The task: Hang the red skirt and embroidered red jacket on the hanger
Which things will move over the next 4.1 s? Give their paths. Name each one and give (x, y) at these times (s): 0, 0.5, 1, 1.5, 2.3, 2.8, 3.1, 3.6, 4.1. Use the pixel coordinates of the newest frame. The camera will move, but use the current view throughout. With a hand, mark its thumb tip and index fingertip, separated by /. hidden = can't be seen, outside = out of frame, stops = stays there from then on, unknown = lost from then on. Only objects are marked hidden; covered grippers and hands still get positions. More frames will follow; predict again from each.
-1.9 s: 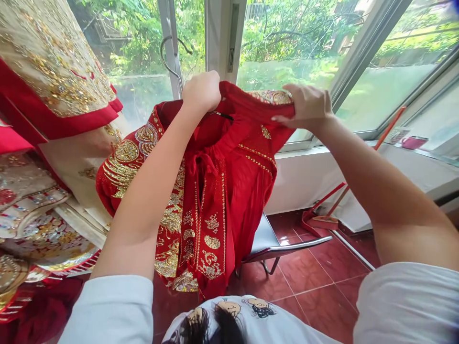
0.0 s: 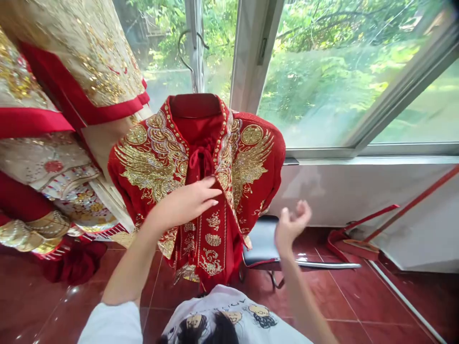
red jacket with gold embroidery: (233, 167) (229, 170) (233, 170) (225, 170) (231, 174) (226, 174) (221, 163) (199, 183) (216, 166)
left hand: (218, 197)/(226, 198) (155, 137)/(155, 128) (172, 105)/(171, 121) (159, 109)/(162, 117) (169, 120)/(169, 132) (151, 137)/(139, 135) (193, 187)/(172, 174) (218, 220)/(215, 228) (204, 191)/(207, 199)
right hand: (277, 204)/(275, 191) (249, 131)/(243, 112) (216, 113)/(228, 122) (233, 117)/(229, 117) (222, 118)/(225, 125) (239, 125)/(249, 124) (212, 185)/(233, 166) (222, 203)/(227, 217) (187, 195)/(198, 199)

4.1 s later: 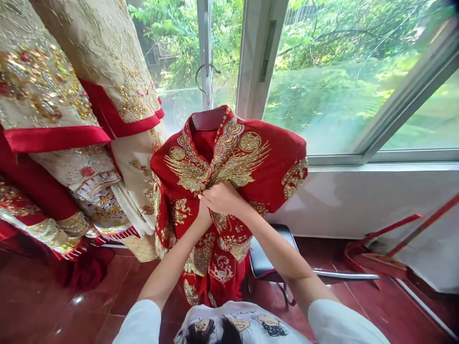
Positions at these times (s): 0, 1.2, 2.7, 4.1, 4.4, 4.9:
red jacket with gold embroidery: (226, 172) (219, 173) (219, 176) (217, 176) stops
left hand: (215, 196)/(218, 203) (223, 224)/(226, 219) unknown
right hand: (201, 198)/(210, 202) (205, 190)/(208, 198) (229, 271)/(229, 260) (228, 262)/(232, 250) (225, 257)/(227, 248) (223, 262)/(226, 266)

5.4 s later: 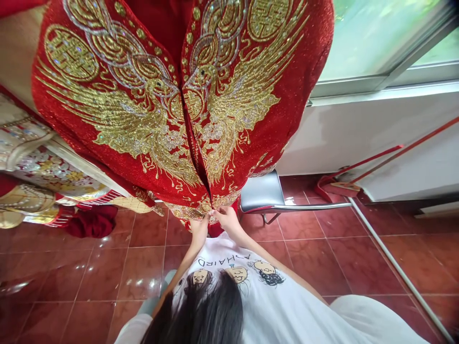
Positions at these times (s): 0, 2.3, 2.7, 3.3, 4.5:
red jacket with gold embroidery: (195, 119) (183, 142) (190, 139) (199, 138) (233, 116)
left hand: (214, 210)/(205, 203) (212, 203)/(212, 209) (183, 221)/(178, 214) (88, 82)/(57, 67) (60, 120)/(48, 102)
right hand: (211, 210)/(217, 216) (169, 82)/(168, 81) outside outside/(270, 33) (233, 202)/(244, 209)

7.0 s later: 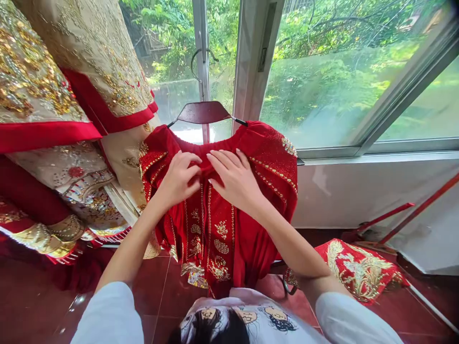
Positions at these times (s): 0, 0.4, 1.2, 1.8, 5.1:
left hand: (197, 179)/(201, 179) (203, 244)/(196, 247) (202, 174)/(202, 178) (186, 143)/(176, 121) unknown
right hand: (216, 178)/(207, 163) (212, 193)/(217, 198) (207, 186)/(207, 194) (255, 144)/(281, 124) unknown

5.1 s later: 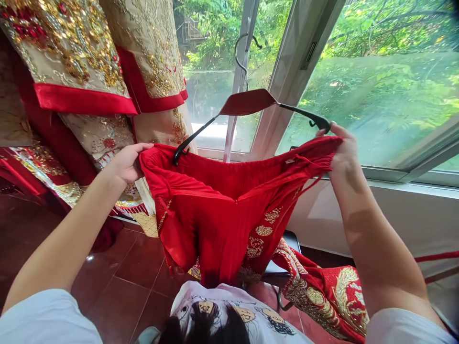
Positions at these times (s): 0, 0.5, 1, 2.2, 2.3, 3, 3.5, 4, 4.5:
red pleated skirt: hidden (227, 219) (235, 213) (228, 204) (225, 202) (231, 204) (229, 193) (223, 194) (231, 193)
dark hanger with metal hook: hidden (242, 102) (242, 101) (235, 99) (233, 100) (233, 101) (231, 103) (233, 103) (236, 103)

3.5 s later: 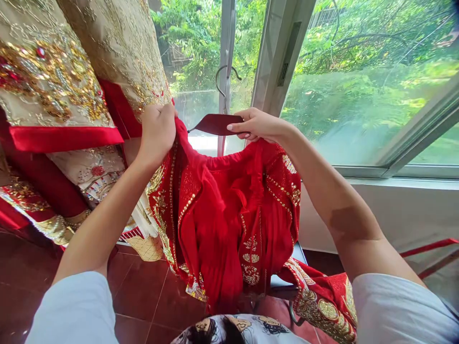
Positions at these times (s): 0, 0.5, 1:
left hand: (170, 112)/(176, 126) (207, 132)/(196, 129) (205, 131)/(195, 134)
right hand: (222, 130)/(227, 131) (241, 130)/(250, 130) (271, 109)/(286, 130)

